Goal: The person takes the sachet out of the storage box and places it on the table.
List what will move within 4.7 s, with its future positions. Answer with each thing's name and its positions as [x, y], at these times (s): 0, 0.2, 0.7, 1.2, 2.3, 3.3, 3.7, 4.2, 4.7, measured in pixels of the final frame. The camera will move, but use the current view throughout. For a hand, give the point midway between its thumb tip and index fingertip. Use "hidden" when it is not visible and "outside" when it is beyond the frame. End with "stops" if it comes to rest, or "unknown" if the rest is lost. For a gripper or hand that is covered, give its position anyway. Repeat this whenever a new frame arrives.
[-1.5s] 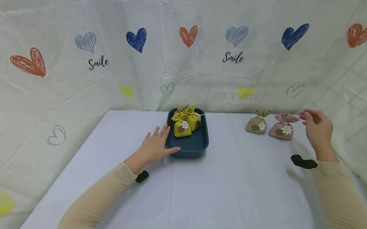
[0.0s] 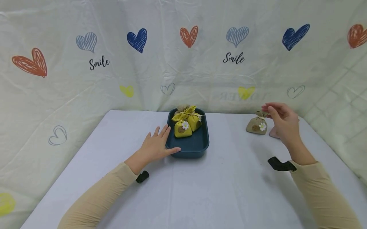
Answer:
right hand: [272, 106] [263, 107] [246, 110] [230, 110] [204, 108] [192, 113] [191, 114] [190, 116] [190, 118]

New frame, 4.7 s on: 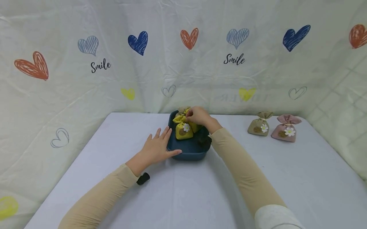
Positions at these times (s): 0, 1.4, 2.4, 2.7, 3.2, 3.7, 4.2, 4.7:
yellow sachet with white flower: [184, 129] [184, 130] [184, 128] [183, 124] [186, 122] [187, 123] [191, 125] [196, 131]
right hand: [191, 119] [190, 120] [191, 117] [191, 114] [194, 110] [196, 110] [201, 113] [206, 117]

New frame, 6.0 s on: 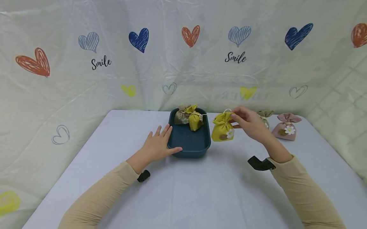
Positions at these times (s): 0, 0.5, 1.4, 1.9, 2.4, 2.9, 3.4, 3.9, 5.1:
yellow sachet with white flower: [222, 129] [232, 130] [250, 131] [258, 131] [266, 133] [272, 134] [278, 135] [287, 137] [306, 140]
right hand: [235, 115] [244, 116] [265, 118] [274, 119] [282, 120] [287, 122] [295, 122] [304, 125] [328, 130]

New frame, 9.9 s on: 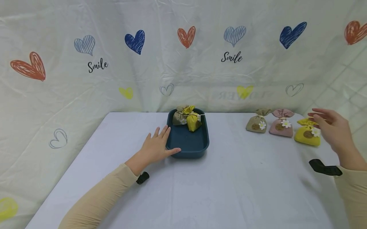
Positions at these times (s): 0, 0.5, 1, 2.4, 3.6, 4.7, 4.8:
right hand: [318, 110] [304, 111] [285, 108] [240, 104] [213, 102] [200, 103] [200, 103]

